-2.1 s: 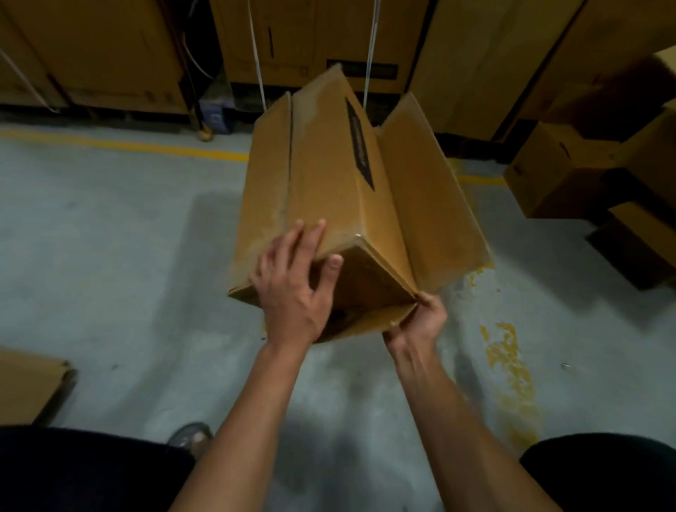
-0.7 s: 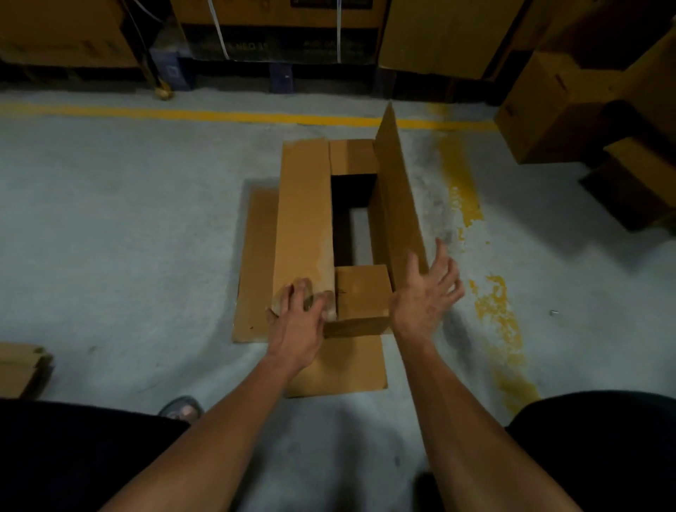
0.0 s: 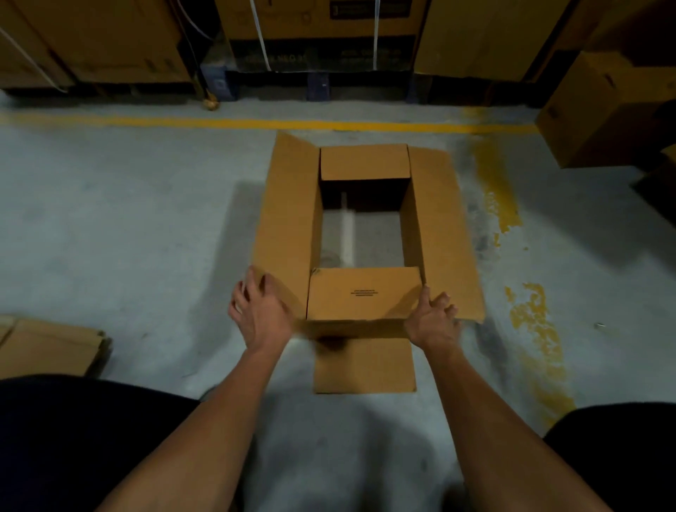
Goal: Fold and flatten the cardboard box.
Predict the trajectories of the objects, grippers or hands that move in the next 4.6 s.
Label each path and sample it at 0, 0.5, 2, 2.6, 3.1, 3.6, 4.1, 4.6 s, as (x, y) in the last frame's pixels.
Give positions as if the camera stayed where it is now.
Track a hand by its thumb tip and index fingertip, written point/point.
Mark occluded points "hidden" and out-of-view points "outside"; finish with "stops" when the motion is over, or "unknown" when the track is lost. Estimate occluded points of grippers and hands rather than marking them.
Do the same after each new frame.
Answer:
brown Crompton cardboard box: (364, 243) (361, 247) (348, 325) (349, 309) (354, 289) (352, 296) (352, 318) (361, 277)
left hand: (279, 309)/(269, 286) (345, 261)/(331, 251) (356, 327)/(359, 313) (350, 260)/(353, 239) (358, 216)/(357, 181) (331, 239)/(322, 205) (295, 360)/(275, 324) (315, 250)/(297, 235)
right hand: (417, 313)/(428, 288) (432, 285)/(425, 296) (412, 334)/(424, 284) (405, 280)/(420, 246) (404, 284)/(418, 245) (402, 289)/(426, 253) (408, 341)/(426, 304) (436, 295)/(421, 269)

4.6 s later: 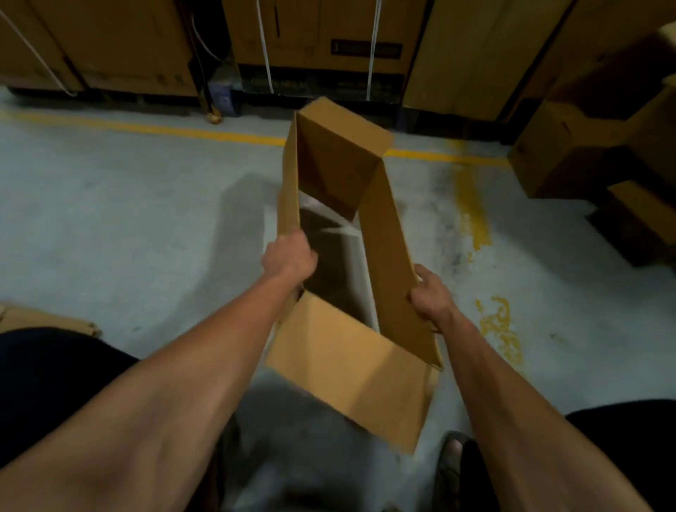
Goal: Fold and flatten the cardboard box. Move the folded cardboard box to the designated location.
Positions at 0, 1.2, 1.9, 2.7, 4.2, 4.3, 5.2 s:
brown Crompton cardboard box: (349, 274) (446, 135) (429, 128) (312, 72) outside outside outside
left hand: (311, 249)/(295, 235) (319, 205)/(344, 224) (320, 193)/(300, 181) (252, 167)/(227, 147) outside outside outside
right hand: (412, 294)/(401, 272) (494, 153)/(493, 151) (486, 189)/(478, 197) (388, 162)/(397, 133) outside outside (48, 320)/(43, 311)

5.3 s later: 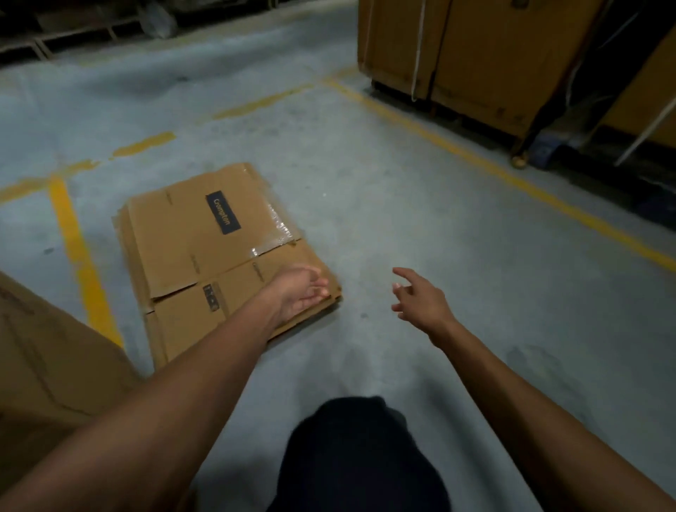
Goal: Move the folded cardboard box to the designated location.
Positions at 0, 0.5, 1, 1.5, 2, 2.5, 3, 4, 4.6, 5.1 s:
left hand: (316, 278)/(322, 277) (669, 324)/(670, 333) outside outside unknown
right hand: (398, 284)/(393, 272) outside outside outside unknown

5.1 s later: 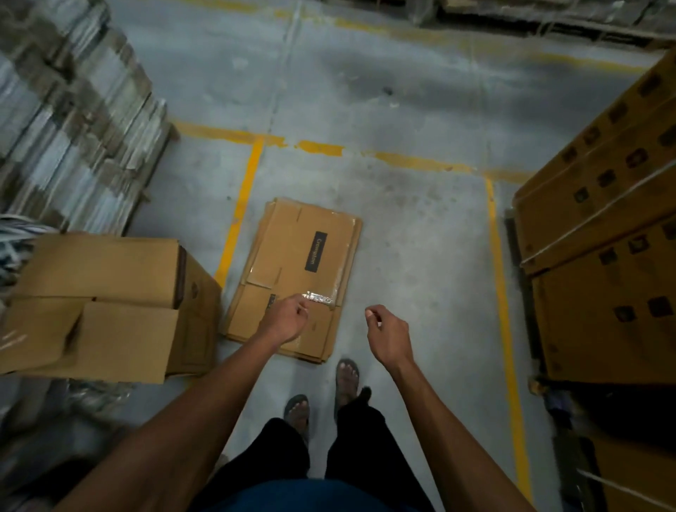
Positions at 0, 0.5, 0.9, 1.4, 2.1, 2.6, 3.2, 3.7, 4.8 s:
left hand: (302, 315)/(309, 313) (300, 265)/(301, 270) (282, 268)/(281, 272) (283, 290)/(281, 289) (303, 301)/(298, 291) (304, 303)/(299, 291) (294, 294)/(291, 290) (265, 282)/(245, 273) (263, 281)/(255, 275)
right hand: (373, 312)/(367, 312) (345, 266)/(342, 268) (318, 273)/(320, 274) (317, 291)/(330, 292) (326, 286)/(342, 295) (327, 287)/(339, 296) (323, 287)/(332, 289) stops

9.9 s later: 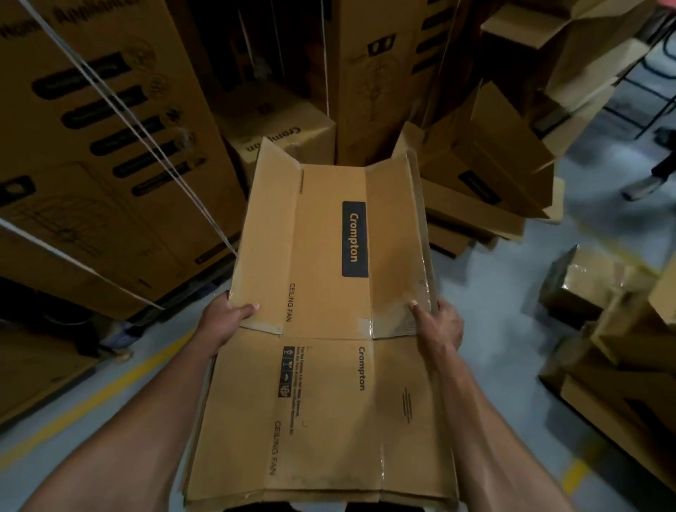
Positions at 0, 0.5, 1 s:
brown Crompton cardboard box: (327, 322) (305, 281) (302, 273)
stack of flattened cardboard boxes: (327, 329) (303, 286) (300, 276)
left hand: (260, 306)/(249, 300) (262, 252)/(256, 249) (273, 247)/(271, 242)
right hand: (413, 298)/(423, 305) (376, 286)/(383, 301) (350, 290)/(354, 301)

